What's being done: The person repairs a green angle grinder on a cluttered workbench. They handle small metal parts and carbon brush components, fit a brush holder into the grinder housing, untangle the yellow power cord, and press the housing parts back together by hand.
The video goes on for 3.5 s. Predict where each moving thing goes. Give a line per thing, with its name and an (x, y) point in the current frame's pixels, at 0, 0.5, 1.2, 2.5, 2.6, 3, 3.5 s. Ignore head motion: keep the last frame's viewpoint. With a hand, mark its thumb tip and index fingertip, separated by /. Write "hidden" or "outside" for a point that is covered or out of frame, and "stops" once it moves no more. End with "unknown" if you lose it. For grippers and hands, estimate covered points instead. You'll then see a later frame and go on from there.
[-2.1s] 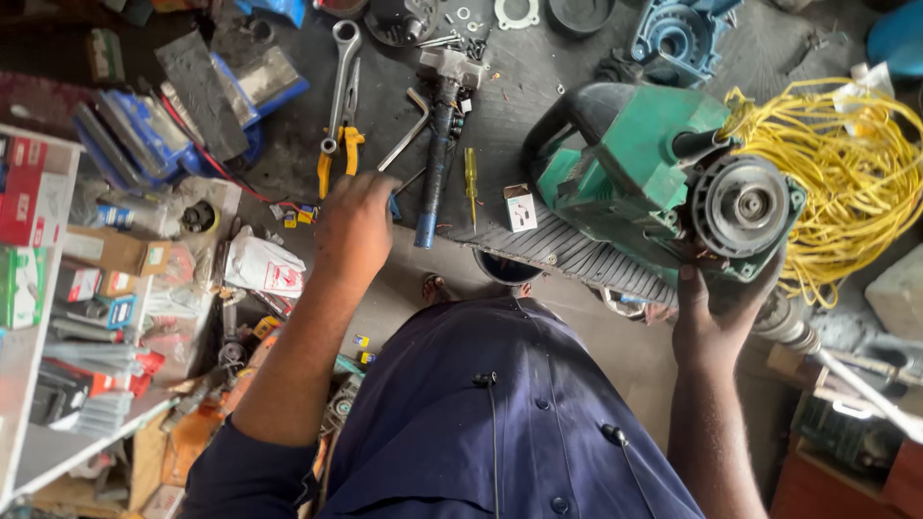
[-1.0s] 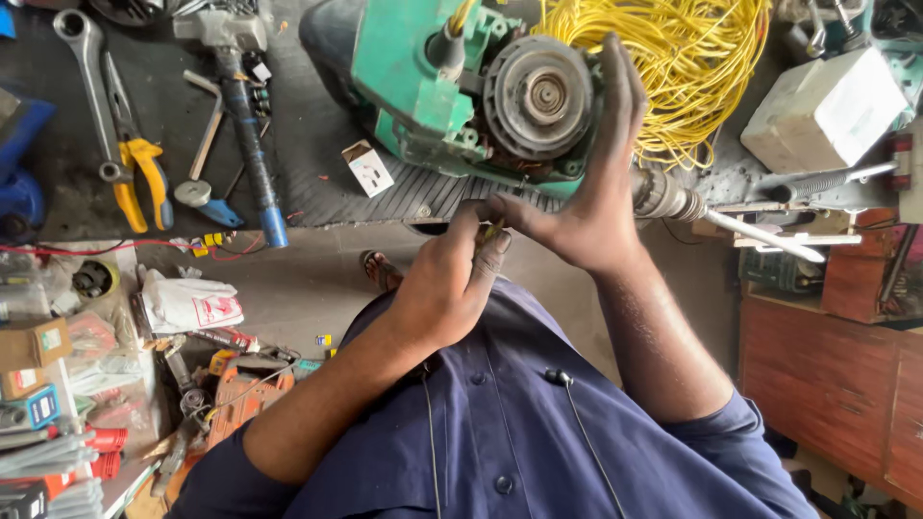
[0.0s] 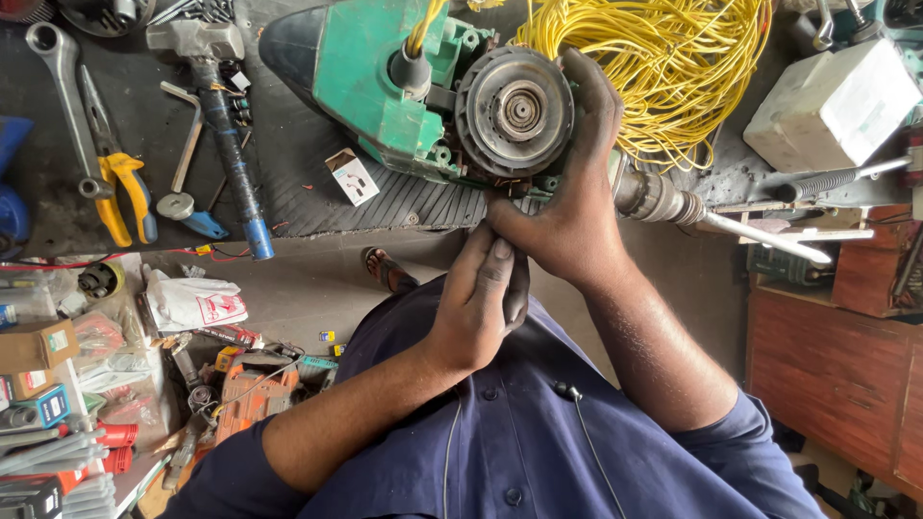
small yellow screwdriver: (477, 239) (475, 239) (474, 234) (436, 208) (403, 188) (307, 207) hidden
left hand: (504, 242)/(527, 257) (521, 248)/(524, 232) (488, 221)/(481, 185) (478, 171)/(440, 162) (469, 167)/(403, 146) (328, 162)/(306, 154) (327, 111)/(288, 81)
right hand: (505, 193)/(584, 69) (507, 199)/(590, 81) (485, 171)/(575, 62) (502, 195)/(571, 40) (502, 192)/(555, 51) (552, 205)/(550, 161) (605, 240)/(612, 215)

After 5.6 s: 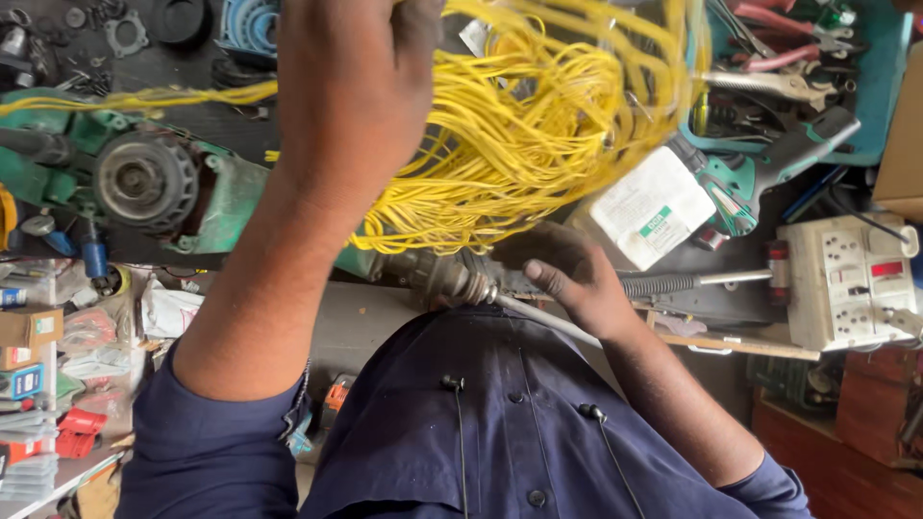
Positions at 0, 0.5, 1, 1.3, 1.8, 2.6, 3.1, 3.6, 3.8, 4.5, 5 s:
coiled yellow power cord: hidden (440, 92) (499, 140) (534, 133) (513, 127) (513, 135) (521, 139) (518, 143) (529, 143) (532, 140) (558, 113)
right hand: (524, 267)/(514, 232) (528, 255)/(513, 236) (649, 258)/(640, 250) (652, 252)/(643, 245) (624, 249)/(706, 218) (558, 257)/(557, 233) (558, 253)/(561, 245) (581, 263)/(586, 249) (630, 253)/(623, 247) (786, 298)/(761, 278) (889, 287)/(854, 262)

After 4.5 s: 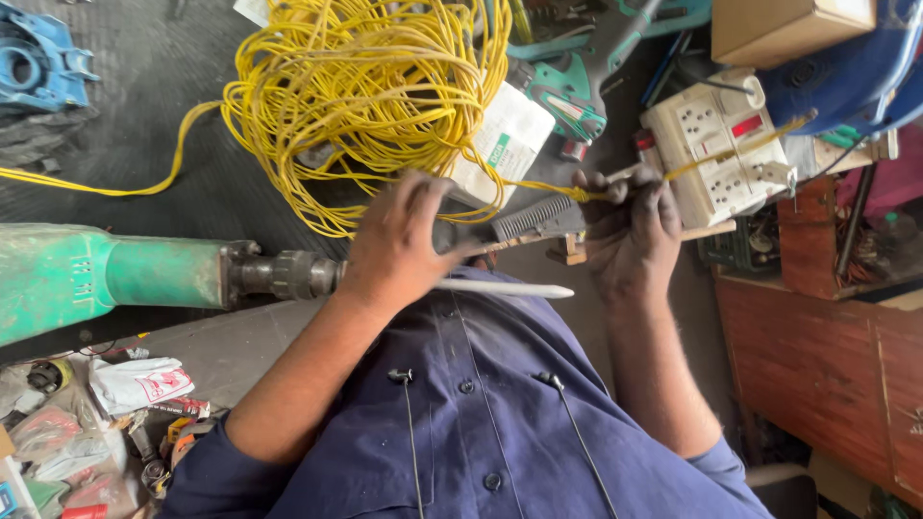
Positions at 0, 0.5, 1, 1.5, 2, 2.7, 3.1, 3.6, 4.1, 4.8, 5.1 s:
coiled yellow power cord: (368, 101) (545, 91) (598, 74) (529, 86) (525, 93) (526, 90) (528, 105) (538, 96) (587, 15) (606, 8) (596, 11)
left hand: (485, 237)/(459, 168) (381, 98)/(379, 65) (540, 185)/(578, 119) (461, 251)/(475, 226) (431, 261)/(458, 247) (414, 284)/(435, 280) (406, 290)/(427, 287) (400, 304)/(424, 295) (392, 320)/(398, 326) (213, 435)/(214, 430) (201, 412)/(202, 409)
right hand: (655, 184)/(629, 171) (729, 145)/(695, 129) (727, 123)/(737, 120) (744, 145)/(753, 132) (708, 122)/(723, 104) (718, 121)/(727, 125) (714, 133)/(721, 119) (727, 123)/(731, 111) (749, 74)/(763, 74) (722, 74)/(774, 79) (704, 75)/(774, 80)

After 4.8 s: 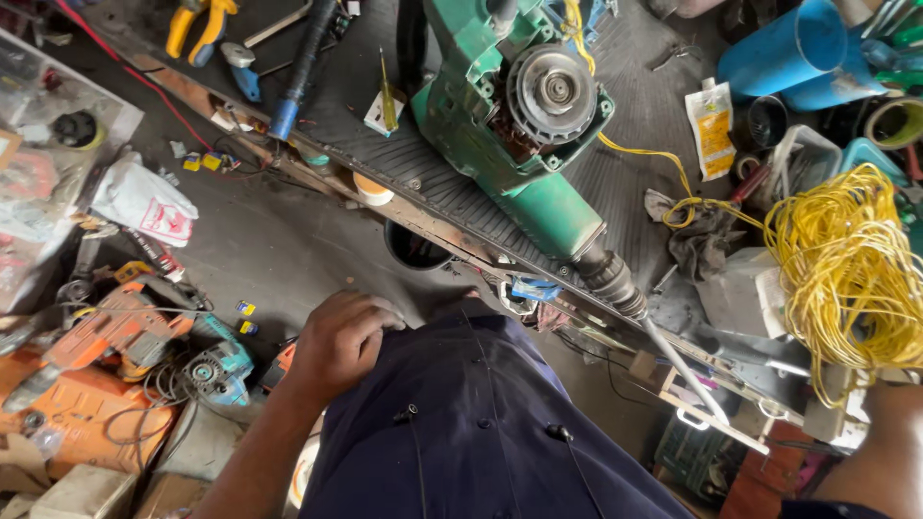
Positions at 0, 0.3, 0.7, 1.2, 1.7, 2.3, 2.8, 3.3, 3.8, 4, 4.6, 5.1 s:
green power tool body: (522, 115) (522, 115) (522, 115) (522, 115) (522, 115) (522, 115) (522, 115) (522, 115) (522, 115) (522, 115) (537, 142) (537, 144)
coiled yellow power cord: (854, 274) (849, 274) (843, 266) (833, 253) (821, 242) (786, 218) stops
blue plastic housing cover: (588, 14) (588, 14) (588, 14) (588, 14) (588, 14) (588, 14) (564, 10) outside (717, 73) (671, 147) (737, 216) (676, 202)
left hand: (377, 324)/(392, 323) (383, 299)/(397, 299) (382, 258)/(399, 256) (337, 162)/(352, 167) (296, 91)/(308, 97) (317, 42)/(334, 42) (256, 33)/(277, 39) (552, 65)/outside (636, 105)/outside (615, 110)/outside (495, 160)/(528, 107) (497, 157)/(524, 109)

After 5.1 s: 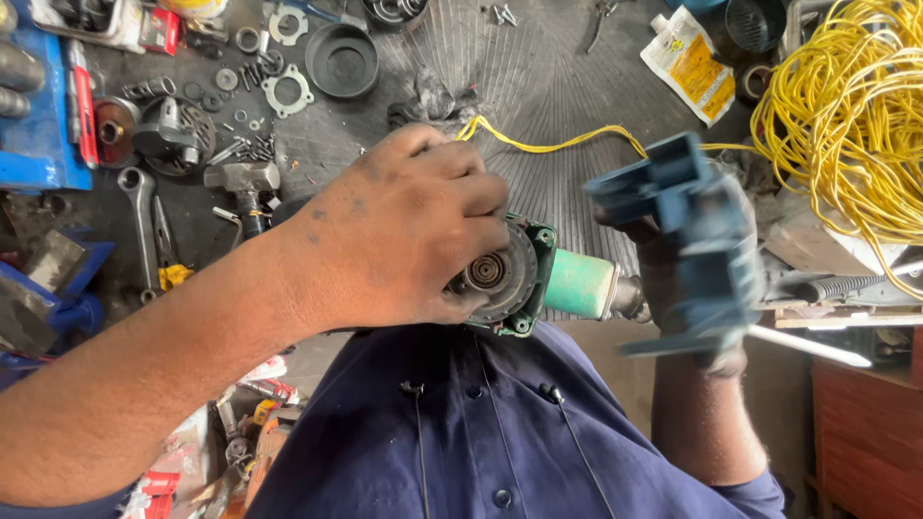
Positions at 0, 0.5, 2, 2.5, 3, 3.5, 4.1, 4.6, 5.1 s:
green power tool body: (505, 274) (416, 252) (388, 267) (422, 222) (389, 202) (403, 237) (395, 221) (391, 221) (390, 205)
blue plastic housing cover: (685, 245) (533, 281) (499, 280) (507, 298) (543, 290) (565, 320) (547, 314) (542, 286) (554, 307)
left hand: (474, 305)/(474, 246) (383, 258)/(375, 204) (380, 240)/(396, 190) (445, 373)/(485, 200) (486, 318)/(514, 276) (477, 333)/(492, 296) (494, 312)/(519, 272) (504, 329)/(499, 288) (488, 334)/(471, 319)
right hand: (711, 281)/(709, 178) (544, 374)/(579, 204) (524, 372)/(538, 220) (530, 405)/(548, 254) (541, 341)/(565, 275) (544, 298)/(556, 273) (552, 286)/(568, 253) (569, 308)/(595, 262) (547, 313)/(579, 267)

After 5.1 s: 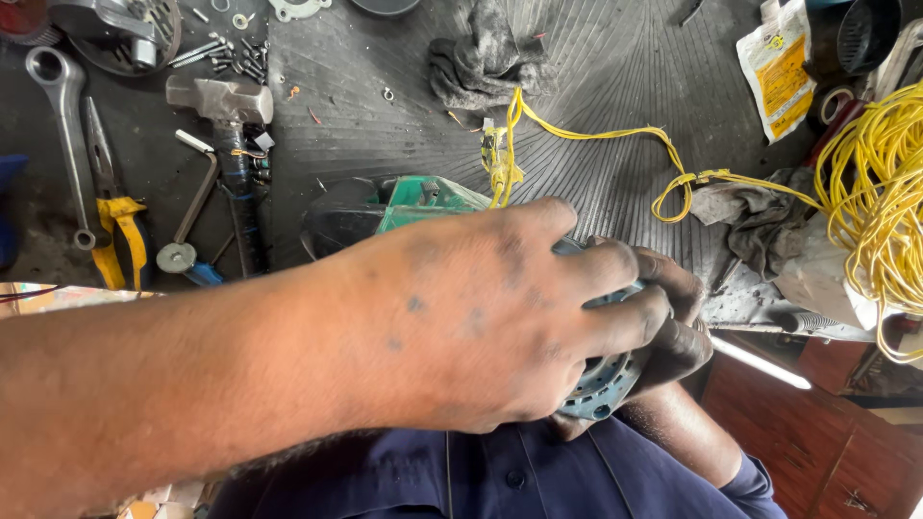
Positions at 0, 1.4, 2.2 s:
green power tool body: (440, 209) (409, 207) (382, 227)
blue plastic housing cover: (598, 353) (583, 336) (543, 316)
left hand: (530, 378)/(508, 351) (518, 336)/(582, 254) (487, 293)/(497, 255)
right hand: (572, 335)/(623, 302) (539, 402)/(637, 308) (536, 408)/(552, 344)

